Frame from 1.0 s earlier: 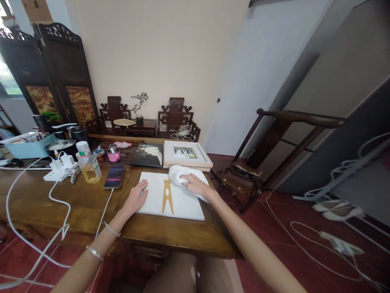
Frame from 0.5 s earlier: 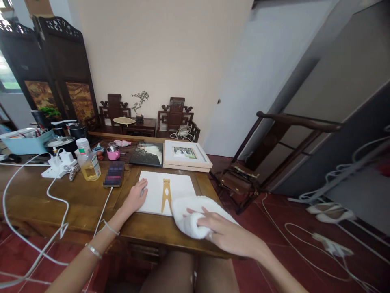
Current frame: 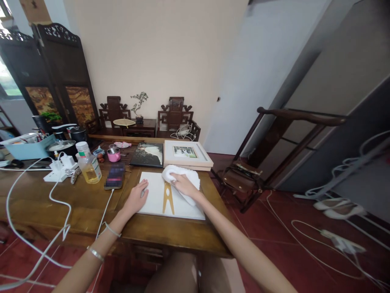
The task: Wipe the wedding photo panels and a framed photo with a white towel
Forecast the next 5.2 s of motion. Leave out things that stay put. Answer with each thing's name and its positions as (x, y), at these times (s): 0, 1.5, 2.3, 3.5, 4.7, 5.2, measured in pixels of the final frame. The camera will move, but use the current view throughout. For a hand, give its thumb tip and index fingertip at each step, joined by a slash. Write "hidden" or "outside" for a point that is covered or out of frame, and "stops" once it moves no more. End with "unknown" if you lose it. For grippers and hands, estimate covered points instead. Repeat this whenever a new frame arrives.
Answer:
white towel: (182, 179) (168, 207) (161, 202) (180, 177) (190, 190) (193, 201)
left hand: (148, 190)/(151, 184) (148, 189)/(151, 184) (144, 182)/(146, 175) (148, 190)/(151, 184) stops
right hand: (175, 181)/(167, 179) (174, 230)/(162, 227) (159, 223)/(151, 219) (180, 181)/(173, 180) (193, 199)/(184, 193) (202, 213)/(191, 206)

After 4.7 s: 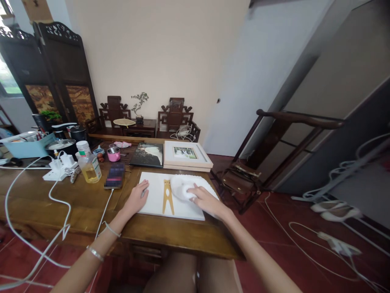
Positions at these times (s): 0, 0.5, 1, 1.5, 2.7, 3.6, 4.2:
white towel: (190, 190) (193, 201) (188, 184) (196, 205) (171, 179) (154, 179) (198, 193)
left hand: (148, 190)/(151, 184) (149, 190)/(152, 185) (148, 190)/(152, 185) (149, 191)/(152, 185) (148, 189)/(152, 184) (132, 177)/(135, 173) (143, 183)/(141, 179)
right hand: (193, 199)/(184, 194) (202, 213)/(191, 207) (189, 193)/(180, 190) (197, 212)/(188, 206) (165, 190)/(158, 185) (149, 194)/(142, 190) (200, 210)/(189, 206)

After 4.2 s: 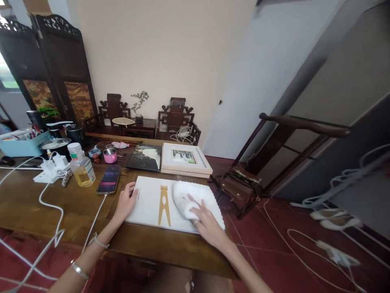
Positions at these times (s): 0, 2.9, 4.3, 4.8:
white wedding photo panel with gold stand: (165, 204) (138, 187) (145, 158) (144, 161)
dark wedding photo panel: (144, 157) hidden (145, 147) (147, 147)
left hand: (137, 189)/(136, 184) (124, 194)/(122, 194) (144, 159)/(144, 163) (142, 154)/(144, 151)

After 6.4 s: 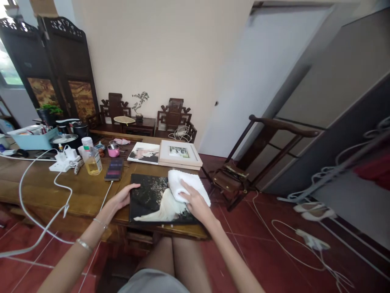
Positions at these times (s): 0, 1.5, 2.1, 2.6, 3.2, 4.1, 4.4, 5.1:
white towel: (187, 186) (187, 190) (190, 206) (185, 182) (187, 177) (181, 178) (178, 206) (169, 195)
right hand: (193, 203)/(178, 194) (189, 207)/(178, 201) (199, 232)/(185, 229) (185, 197)/(175, 191) (185, 187)/(179, 182) (177, 188)/(170, 182) (183, 229)/(170, 225) (168, 214)/(158, 209)

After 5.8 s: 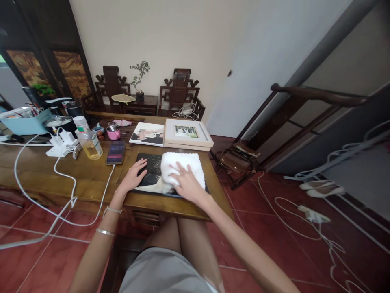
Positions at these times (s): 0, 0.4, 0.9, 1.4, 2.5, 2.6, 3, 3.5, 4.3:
white towel: (182, 170) (179, 171) (173, 180) (176, 157) (157, 177) (165, 183) (172, 157) (186, 158) (192, 164)
left hand: (148, 170)/(150, 162) (147, 170)/(150, 162) (146, 169)/(149, 161) (145, 169)/(149, 162) (136, 159)/(141, 154) (142, 163)/(146, 158) (149, 171)/(150, 163) (149, 170)/(151, 164) (151, 173)/(152, 164)
right hand: (176, 184)/(167, 178) (178, 187)/(168, 182) (174, 200)/(162, 196) (168, 168)/(162, 163) (157, 200)/(146, 195) (168, 207)/(155, 203) (162, 164)/(158, 160) (178, 164)/(173, 161) (189, 174)/(182, 170)

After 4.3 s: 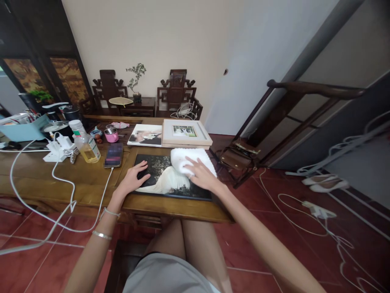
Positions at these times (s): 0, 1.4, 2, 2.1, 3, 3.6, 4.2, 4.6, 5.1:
white towel: (191, 164) (194, 185) (194, 174) (194, 187) (181, 192) (174, 167) (182, 161) (167, 177) (190, 161)
right hand: (189, 175)/(181, 171) (200, 208)/(189, 208) (193, 193)/(183, 189) (197, 211)/(184, 208) (185, 215)/(172, 213) (167, 177)/(160, 172) (174, 172)/(168, 167) (163, 197)/(154, 192) (179, 170)/(175, 164)

